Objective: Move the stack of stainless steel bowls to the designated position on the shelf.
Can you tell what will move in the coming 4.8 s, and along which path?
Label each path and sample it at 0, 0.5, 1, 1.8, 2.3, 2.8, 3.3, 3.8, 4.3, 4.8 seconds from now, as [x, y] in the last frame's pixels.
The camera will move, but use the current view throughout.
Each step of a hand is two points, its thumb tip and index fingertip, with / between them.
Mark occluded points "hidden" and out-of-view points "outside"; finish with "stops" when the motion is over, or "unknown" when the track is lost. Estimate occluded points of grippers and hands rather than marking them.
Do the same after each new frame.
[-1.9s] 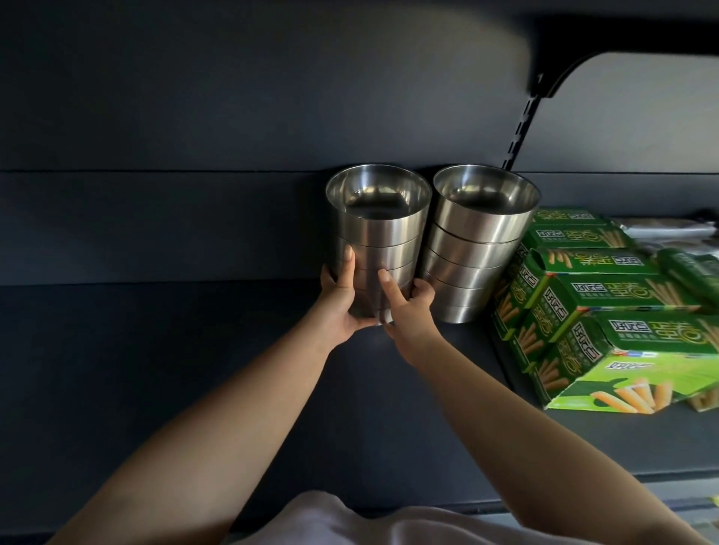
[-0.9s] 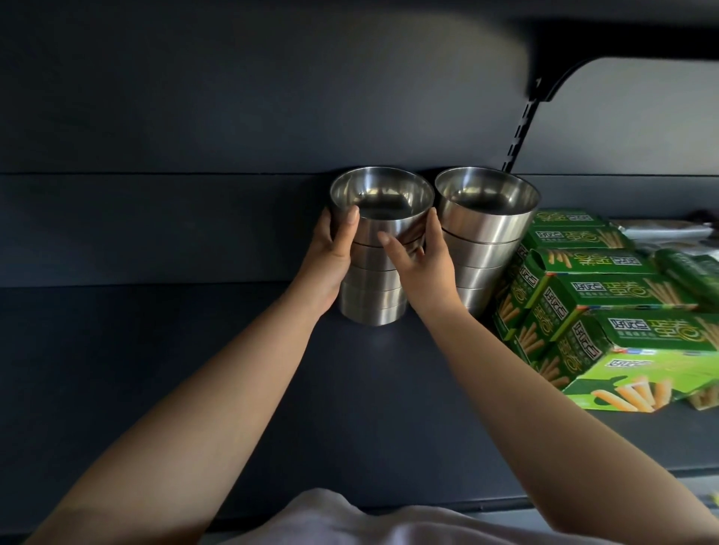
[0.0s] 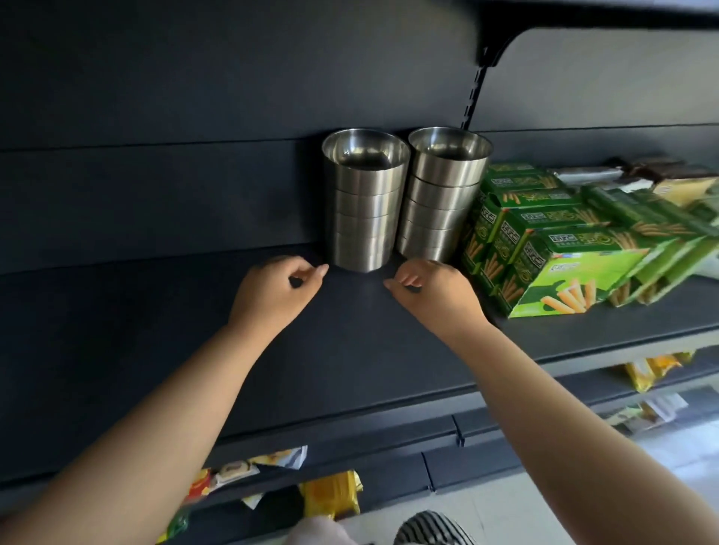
left hand: [322, 261]/[314, 276] [334, 475]/[316, 473] outside unknown
right hand: [389, 278]/[398, 280] [401, 436]/[416, 429] outside outside outside outside outside outside outside outside

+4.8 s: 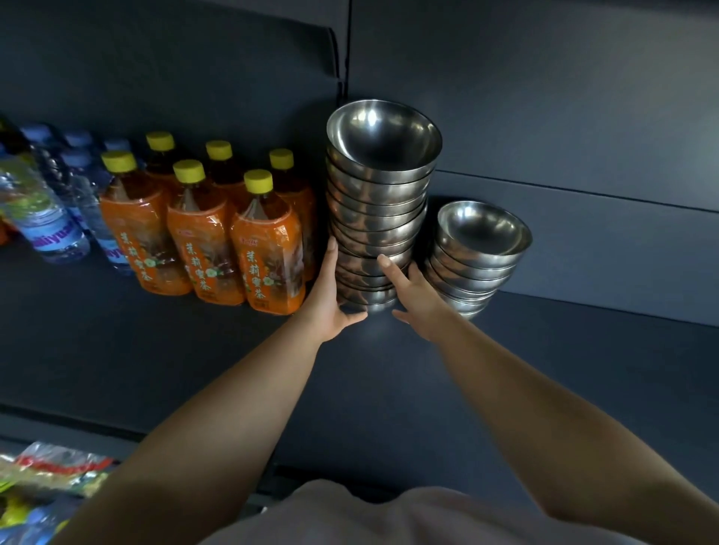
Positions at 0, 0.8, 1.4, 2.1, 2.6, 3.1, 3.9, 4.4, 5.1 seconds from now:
tall stack of rounded steel bowls: [379, 206] [388, 227] [386, 230] [386, 231] [388, 231] [385, 228] [382, 229] stops
left hand: [342, 233]/[348, 250] [341, 264]/[355, 276] [305, 225]/[299, 235] [318, 188]/[332, 194] [321, 192]/[338, 192] [317, 185]/[334, 181] [318, 190]/[340, 188] [314, 189]/[337, 191] [314, 180]/[335, 182]
right hand: [377, 252]/[403, 256] [383, 279]/[413, 279] [416, 251]/[447, 234] [455, 180]/[413, 188] [456, 189]/[421, 193] [452, 180]/[420, 187] [450, 177]/[417, 187] [442, 164]/[419, 177] [445, 158]/[419, 178]

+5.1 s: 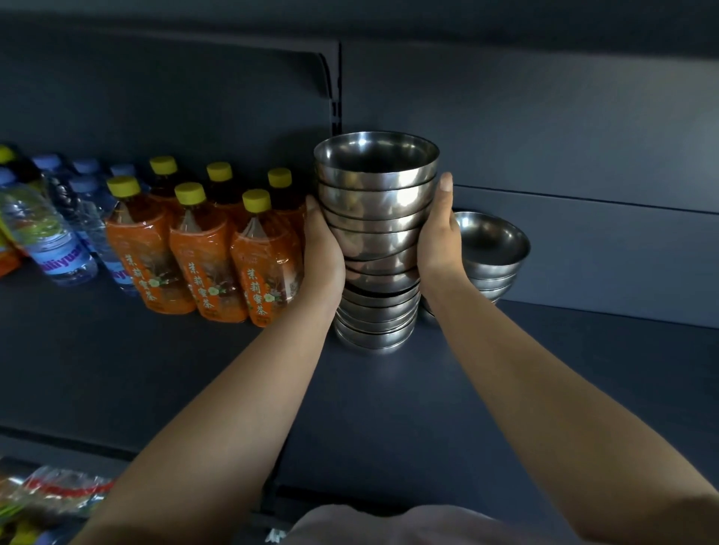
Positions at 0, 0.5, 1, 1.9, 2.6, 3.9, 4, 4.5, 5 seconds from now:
left hand: [311, 197]/[332, 198] [314, 195]/[337, 198] [307, 203]/[324, 202] [313, 188]/[330, 190] [308, 192]/[322, 195] [310, 186]/[326, 188] [310, 182]/[325, 186] [310, 188]/[322, 189] [311, 170]/[326, 170]
right hand: [438, 171]/[415, 191] [441, 180]/[419, 194] [438, 181]/[421, 195] [445, 198]/[422, 207] [445, 195]/[422, 199] [424, 176]/[435, 176] [427, 180]/[438, 180] [422, 179]/[434, 178] [428, 164]/[434, 165]

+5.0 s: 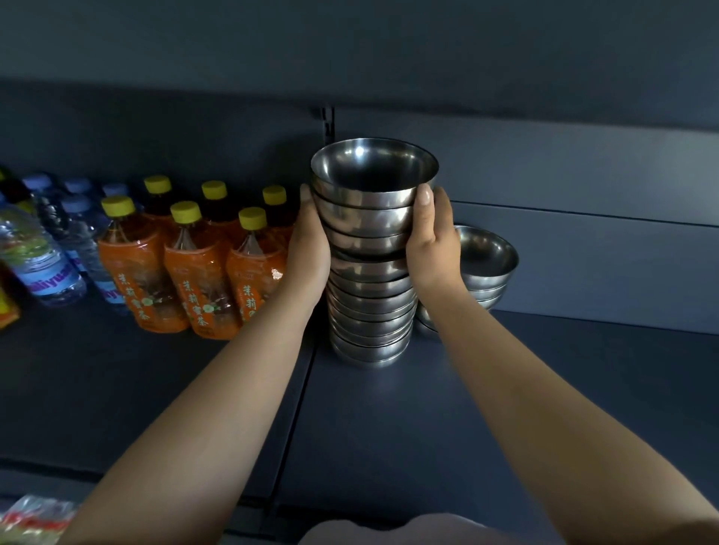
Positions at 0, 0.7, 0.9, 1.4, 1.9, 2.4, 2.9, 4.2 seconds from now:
tall stack of rounded steel bowls: [372, 252] [372, 258] [371, 259] [372, 259] [372, 259] [375, 265] [418, 280] outside
left hand: [308, 189]/[321, 188] [308, 193]/[318, 190] [311, 178]/[318, 178] [304, 204]/[327, 202] [323, 254]/[346, 275] [325, 276]/[357, 299] [360, 293]/[398, 319] outside
right hand: [420, 182]/[425, 183] [408, 194]/[410, 185] [402, 186]/[404, 195] [430, 219]/[428, 211] [410, 292]/[420, 282] [394, 316]/[417, 291] [430, 346]/[453, 309] unknown

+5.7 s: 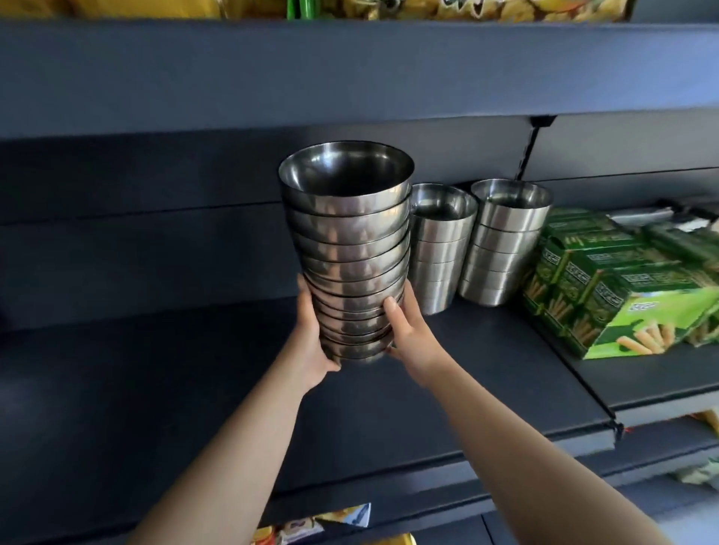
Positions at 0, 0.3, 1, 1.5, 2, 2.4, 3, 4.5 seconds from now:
tall stack of rounded steel bowls: [351, 249] [350, 256] [343, 245] [346, 238] [348, 234] [347, 234] [346, 232] [345, 265]
left hand: [299, 271]/[355, 283] [304, 272]/[356, 289] [308, 255]/[346, 273] [307, 242]/[346, 267] [311, 240]/[354, 264] [310, 242]/[354, 262] [306, 246]/[335, 257] outside
right hand: [377, 296]/[388, 267] [368, 292]/[385, 270] [362, 268]/[381, 256] [363, 258]/[378, 270] [362, 257]/[379, 270] [372, 265]/[384, 273] [363, 264]/[372, 276] outside

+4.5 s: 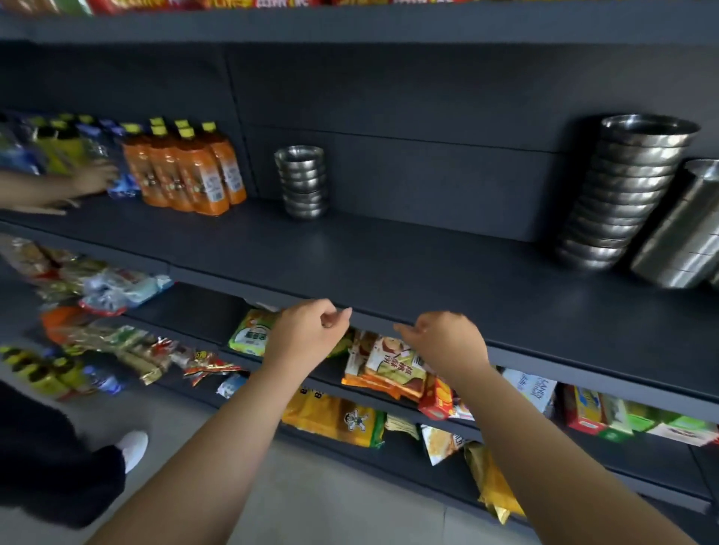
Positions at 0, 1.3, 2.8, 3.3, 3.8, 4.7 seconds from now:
short stack of rounded steel bowls: [302, 182] [302, 182] [289, 179] [289, 175] [290, 173] [271, 151]
left hand: [348, 304]/[334, 322] [270, 170]/[265, 184] [263, 153]/[286, 169] [268, 155]/[292, 172] [275, 153]/[297, 170] [319, 150]/[324, 152]
right hand: [399, 321]/[425, 346] [301, 177]/[316, 199] [300, 151]/[308, 172] [301, 143]/[318, 168] [320, 153]/[321, 171] [543, 179]/[585, 208]

